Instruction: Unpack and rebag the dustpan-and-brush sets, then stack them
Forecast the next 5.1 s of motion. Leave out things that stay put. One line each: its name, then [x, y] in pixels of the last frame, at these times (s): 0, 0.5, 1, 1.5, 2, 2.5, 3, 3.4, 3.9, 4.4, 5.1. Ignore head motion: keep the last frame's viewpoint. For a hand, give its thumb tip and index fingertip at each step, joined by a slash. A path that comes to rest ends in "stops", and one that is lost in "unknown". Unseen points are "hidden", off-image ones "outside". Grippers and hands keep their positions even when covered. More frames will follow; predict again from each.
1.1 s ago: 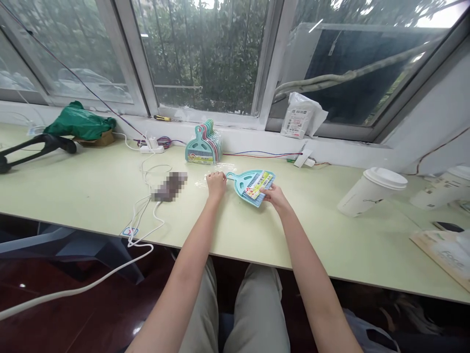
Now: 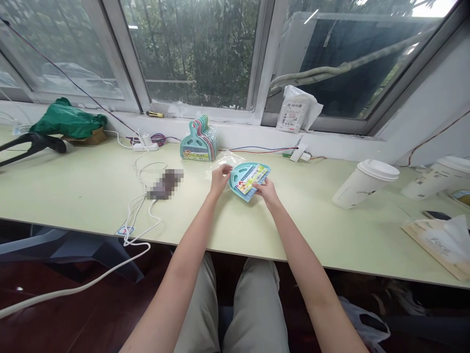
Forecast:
teal dustpan-and-brush set: [248, 179] [249, 173] [254, 168] [254, 169] [252, 167] [252, 167] [257, 164] [257, 165] [249, 168] [251, 168] [243, 171]
clear plastic bag: [230, 166] [242, 166] [247, 162] [247, 162] [245, 163] [246, 161] [252, 159] [253, 160] [246, 164] [248, 164] [240, 169]
left hand: [230, 174]/[233, 169] [230, 165]/[214, 156] [234, 165]/[237, 165] [238, 178]/[235, 162] [240, 170]/[244, 168] [238, 166]/[241, 166] [246, 170]/[242, 164] [240, 166]/[229, 155] [242, 177]/[248, 172] [242, 179]/[249, 177] [242, 178]/[248, 164]
right hand: [251, 183]/[256, 177] [254, 180]/[259, 173] [258, 178]/[265, 171] [259, 177]/[264, 171] [257, 176]/[260, 172] [256, 176]/[259, 173] [259, 175]/[263, 172] [258, 175]/[261, 173] [250, 178]/[254, 177] [252, 177]/[256, 176] [245, 181]/[249, 179]

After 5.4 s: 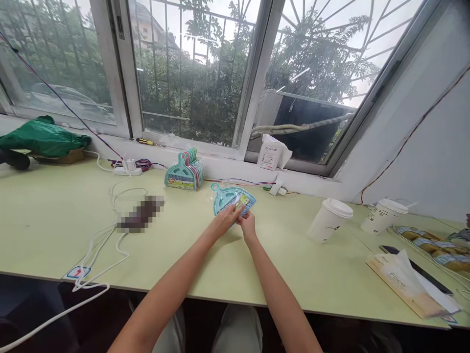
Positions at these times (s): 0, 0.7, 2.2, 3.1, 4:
teal dustpan-and-brush set: [233, 200] [251, 194] [231, 198] [232, 207] [239, 200]
clear plastic bag: [231, 198] [250, 195] [232, 201] [232, 207] [239, 200]
left hand: [234, 215]/[244, 205] [238, 206]/[238, 202] [226, 207]/[220, 198] [227, 217]/[226, 211] [221, 205]/[215, 193]
right hand: [234, 212]/[238, 210] [250, 206]/[252, 202] [256, 209]/[255, 208] [247, 212]/[250, 207] [249, 212]/[252, 206]

